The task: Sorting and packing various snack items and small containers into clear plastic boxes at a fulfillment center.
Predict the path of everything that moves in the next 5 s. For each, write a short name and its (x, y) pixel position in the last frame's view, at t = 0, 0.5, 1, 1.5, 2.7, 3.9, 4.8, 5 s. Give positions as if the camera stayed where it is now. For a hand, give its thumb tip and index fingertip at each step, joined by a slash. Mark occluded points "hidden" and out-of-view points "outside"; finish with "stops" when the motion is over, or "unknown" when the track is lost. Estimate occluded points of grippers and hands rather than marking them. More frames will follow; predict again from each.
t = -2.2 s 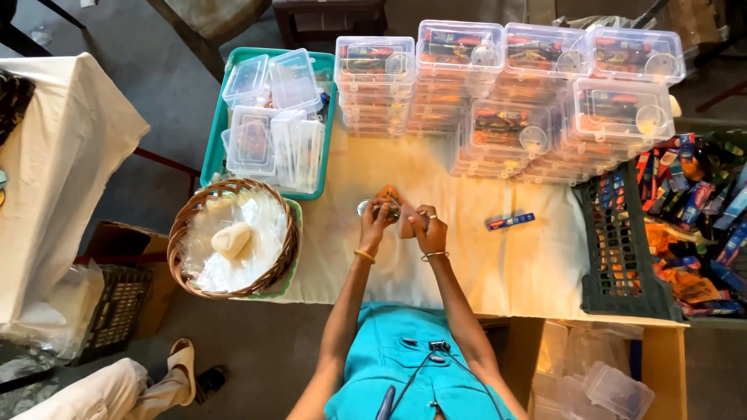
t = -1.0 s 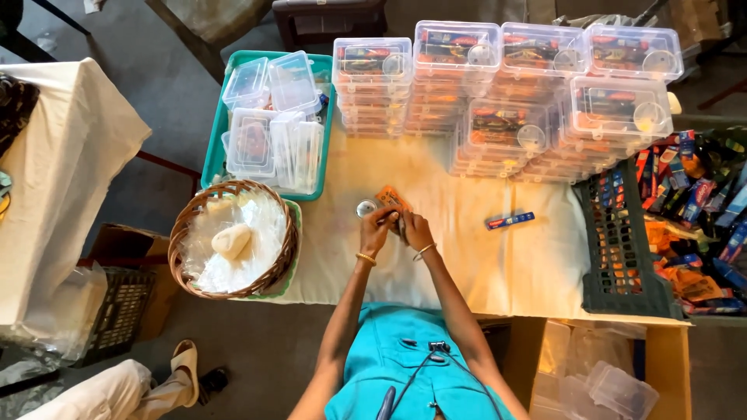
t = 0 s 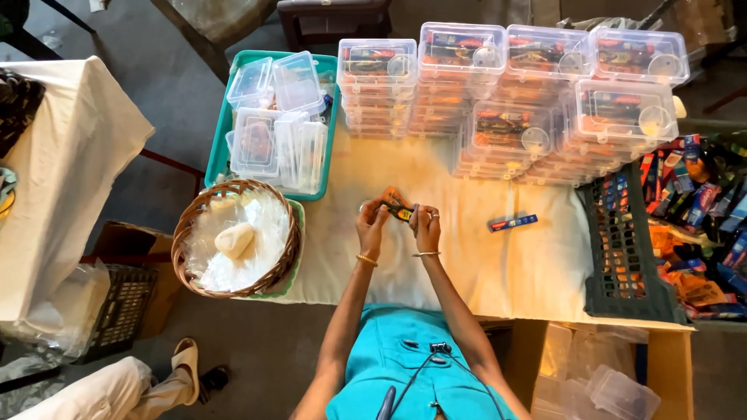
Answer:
small dark green packet: (397, 211) (387, 202) (386, 198) hidden hidden hidden (414, 220) (411, 213)
brown wiping cloth: (414, 222) (401, 226) (417, 206) hidden hidden hidden (436, 212) hidden
left hand: (384, 206)/(382, 197) (395, 216)/(387, 205) (381, 205)/(388, 204) (409, 220)/(401, 227) (381, 206)/(392, 203) (415, 230)/(398, 220) (400, 224)/(406, 230) (389, 220)/(396, 232)
right hand: (421, 206)/(418, 209) (403, 215)/(405, 206) (415, 208)/(425, 194) (411, 218)/(414, 221) (389, 221)/(390, 200) (406, 209)/(411, 222) (441, 207)/(437, 202) (404, 224)/(404, 209)

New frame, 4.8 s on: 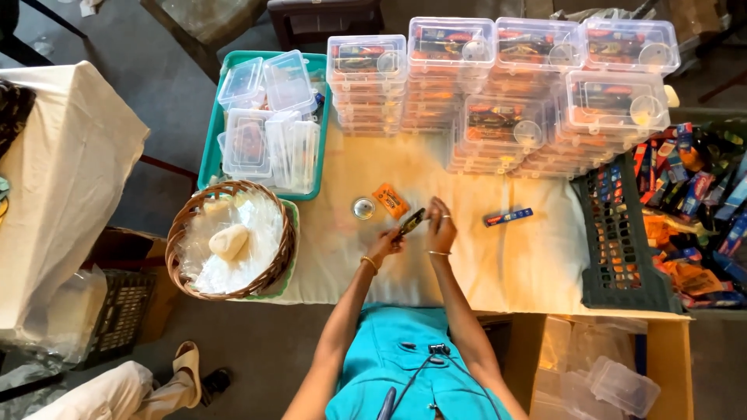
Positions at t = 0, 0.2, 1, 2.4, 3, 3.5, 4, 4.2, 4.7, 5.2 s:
small dark green packet: (412, 222) (409, 214) (411, 208) (423, 216) (411, 219) (366, 183) stops
small blue and red carton: (508, 216) (508, 216) (508, 216) (508, 216) (508, 216) (460, 215) (413, 213) (415, 197) (412, 204) (388, 209)
brown wiping cloth: (433, 213) hidden hidden hidden (444, 239) (477, 215) (432, 215) (401, 212) (402, 220) (402, 226)
left hand: (398, 225)/(404, 232) (387, 222)/(394, 234) (387, 219)/(393, 230) (399, 229)/(402, 243) (396, 221)/(400, 226) (365, 213)/(367, 216) (407, 234)/(399, 221) (397, 217)/(397, 213) (386, 205)/(387, 210) (382, 196)/(382, 190)
right hand: (438, 208)/(434, 203) (402, 226)/(401, 210) (398, 225)/(400, 211) (403, 229)/(410, 215) (446, 226)/(438, 232) (475, 207)/(476, 204) (435, 207)/(429, 207) (411, 214)/(411, 204) (396, 213)/(395, 202) (404, 205)/(401, 212)

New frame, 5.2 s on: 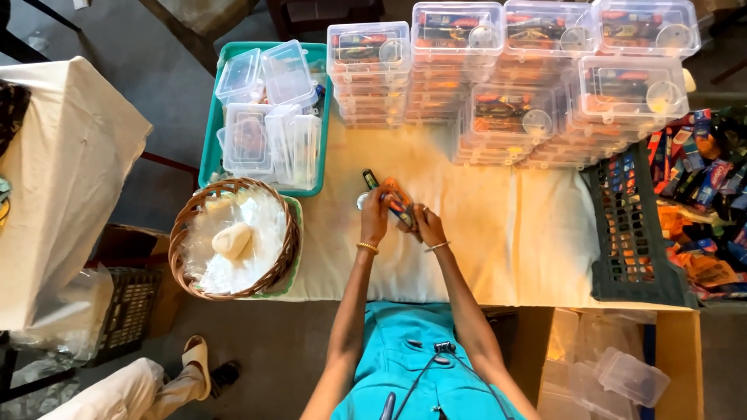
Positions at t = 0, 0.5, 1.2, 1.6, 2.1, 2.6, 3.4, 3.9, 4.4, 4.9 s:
small blue and red carton: (399, 211) (410, 228) (414, 210) (405, 201) (406, 208) (407, 215) (383, 196) (405, 217) (419, 214) (423, 211)
brown wiping cloth: (412, 225) (407, 233) (438, 212) (429, 208) (396, 198) (424, 210) (414, 207) (414, 209) (442, 210) (431, 207)
left hand: (392, 196)/(392, 190) (397, 204)/(397, 198) (399, 205)/(397, 201) (392, 196)/(389, 190) (385, 199)/(394, 209) (397, 202)/(395, 219) (391, 195)/(397, 198) (421, 221)/(406, 214) (413, 222)/(407, 204) (420, 229)/(416, 211)
right hand: (414, 204)/(410, 211) (411, 208)/(406, 227) (437, 196)/(437, 190) (428, 197)/(430, 195) (401, 208)/(399, 194) (430, 201)/(424, 209) (417, 201)/(418, 194) (416, 205)/(411, 199) (450, 196)/(440, 201) (441, 195)/(433, 190)

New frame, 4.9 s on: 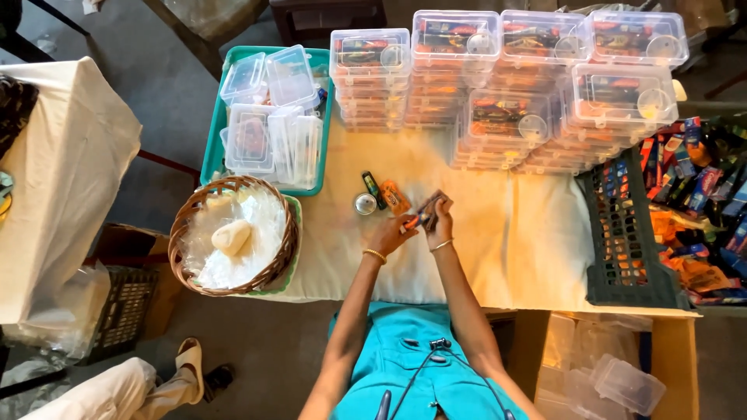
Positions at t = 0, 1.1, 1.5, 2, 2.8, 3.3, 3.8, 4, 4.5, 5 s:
small blue and red carton: (421, 213) (415, 213) (416, 192) (430, 220) (423, 219) (403, 202) (398, 209) (396, 211) (389, 215) (393, 218)
brown wiping cloth: (430, 211) (434, 204) (434, 210) (445, 211) (447, 209) (412, 217) (404, 218) (401, 221) (403, 225) (412, 223)
left hand: (418, 233)/(414, 215) (399, 207)/(401, 218) (404, 205)/(400, 195) (425, 236)/(425, 221) (404, 216)/(413, 226) (397, 207)/(394, 193) (402, 207)/(398, 202) (396, 209)/(393, 203) (383, 206)/(385, 203) (378, 206)/(380, 201)
right hand: (439, 199)/(432, 195) (438, 199)/(434, 201) (442, 204)/(428, 209) (457, 201)/(440, 201) (456, 200)/(441, 198) (404, 216)/(411, 206) (395, 219)/(407, 202) (391, 225)/(403, 221) (391, 230)/(399, 231) (410, 213)/(407, 225)

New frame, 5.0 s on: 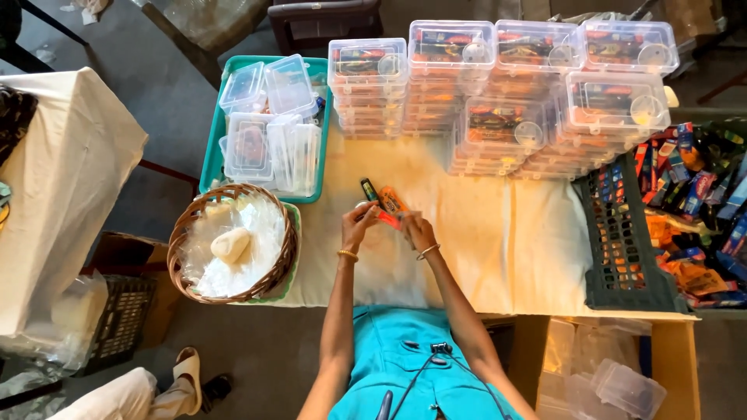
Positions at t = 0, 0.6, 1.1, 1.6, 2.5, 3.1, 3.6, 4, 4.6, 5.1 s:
small blue and red carton: (389, 218) (391, 204) (415, 220) (420, 211) (400, 211) (391, 221) (389, 221) (405, 218) (376, 201) (391, 216)
brown wiping cloth: (407, 223) (419, 217) (429, 218) (411, 218) (409, 225) (403, 230) (408, 221) (430, 216) (414, 213) (407, 217)
left hand: (373, 207)/(375, 202) (367, 203)/(368, 198) (401, 228)/(403, 220) (400, 225)/(404, 228) (399, 212)/(401, 204) (389, 211)/(389, 207) (377, 208)/(377, 215) (392, 212)/(392, 207) (377, 202)/(385, 207) (406, 215)/(396, 231)
right hand: (405, 213)/(403, 225) (429, 204)/(417, 212) (441, 199)/(431, 203) (421, 205)/(419, 205) (397, 224)/(408, 216) (392, 240)/(394, 237) (396, 221)/(405, 214) (426, 205)/(423, 213) (400, 213)/(404, 201) (402, 218)/(405, 208)

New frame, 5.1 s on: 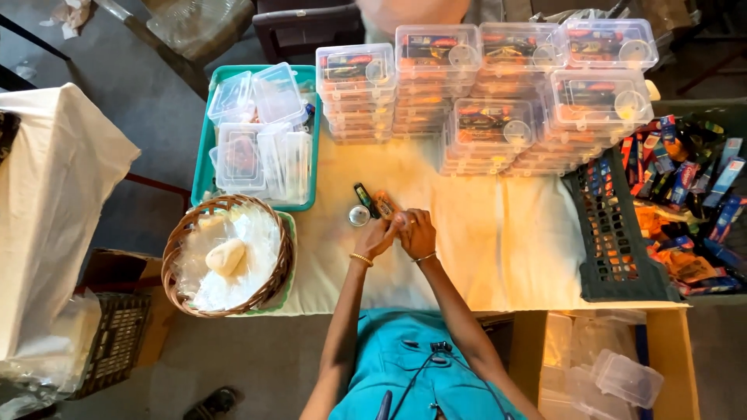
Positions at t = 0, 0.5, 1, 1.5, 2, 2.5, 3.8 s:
small blue and red carton: (387, 221) (403, 236) (384, 207) (377, 192) stops
brown wiping cloth: (404, 222) (416, 229) (475, 215) stops
small clear plastic bag: hidden hidden hidden hidden hidden (263, 245) (292, 220)
left hand: (402, 219)/(393, 235) (412, 248)/(394, 236) (387, 227)/(371, 213) (383, 251)/(373, 243) (328, 250)/(325, 246) (250, 254)/(216, 245) (244, 255)/(221, 246)
right hand: (398, 223)/(401, 213) (419, 211)/(406, 227) (468, 220)/(491, 216) (461, 218)/(467, 212) (422, 215)/(422, 210) (264, 251)/(268, 247) (324, 202)/(319, 205)

